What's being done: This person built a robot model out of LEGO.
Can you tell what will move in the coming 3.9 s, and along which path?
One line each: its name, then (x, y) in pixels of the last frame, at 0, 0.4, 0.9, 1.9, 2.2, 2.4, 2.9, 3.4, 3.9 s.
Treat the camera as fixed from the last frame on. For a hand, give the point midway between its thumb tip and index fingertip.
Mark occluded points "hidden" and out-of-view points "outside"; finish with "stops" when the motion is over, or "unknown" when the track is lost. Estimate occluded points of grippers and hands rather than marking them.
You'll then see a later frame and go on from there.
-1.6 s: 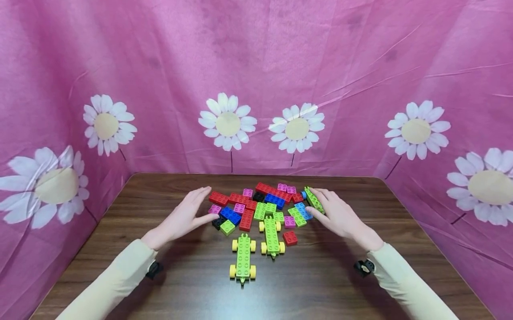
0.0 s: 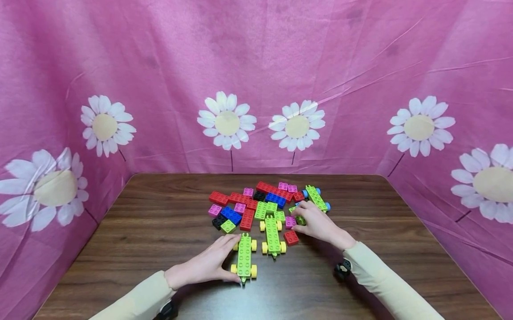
small pink LEGO brick: (291, 221) (291, 221) (290, 218) (270, 231) (263, 237) (258, 240) (252, 244) stops
right hand: (297, 225) (297, 225) (295, 221) (274, 236) (267, 241) (262, 245) (255, 249) stops

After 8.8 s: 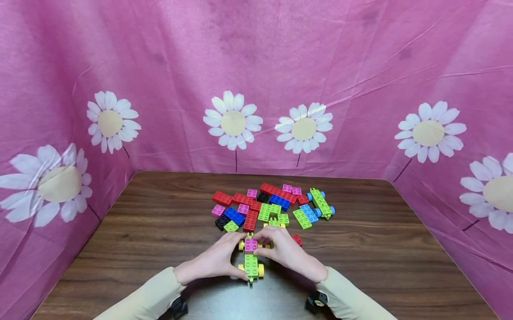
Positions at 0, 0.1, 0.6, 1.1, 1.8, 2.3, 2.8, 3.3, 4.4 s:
right hand: (256, 248) (256, 249) (258, 249) (258, 254) (260, 252) (289, 224) (310, 222) (311, 229) (308, 232)

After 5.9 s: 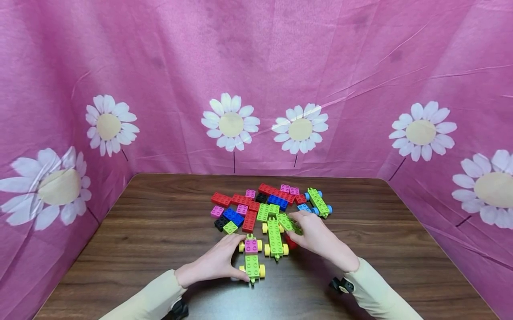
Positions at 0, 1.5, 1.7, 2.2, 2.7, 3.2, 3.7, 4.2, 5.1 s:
small pink LEGO brick: (251, 246) (251, 247) (251, 248) (251, 249) (251, 253) (251, 255) (250, 256) (250, 257) (252, 262)
flat lime green LEGO plate: (287, 224) (259, 242) (259, 243) (259, 243) (259, 246) (259, 248) (258, 249) (259, 250) (258, 256)
right hand: (294, 227) (263, 246) (262, 247) (261, 247) (261, 251) (261, 252) (260, 252) (260, 254) (260, 259)

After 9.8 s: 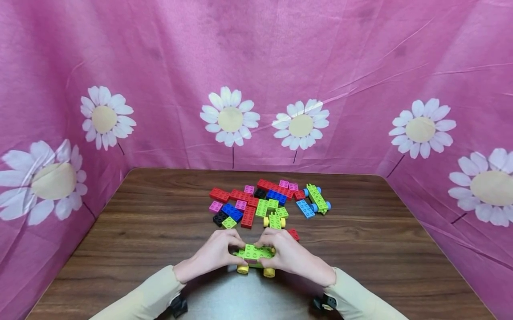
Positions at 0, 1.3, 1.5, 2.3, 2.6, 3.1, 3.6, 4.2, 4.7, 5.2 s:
right hand: (260, 258) (253, 257) (253, 257) (254, 258) (255, 257) (269, 233) (296, 233) (298, 239) stops

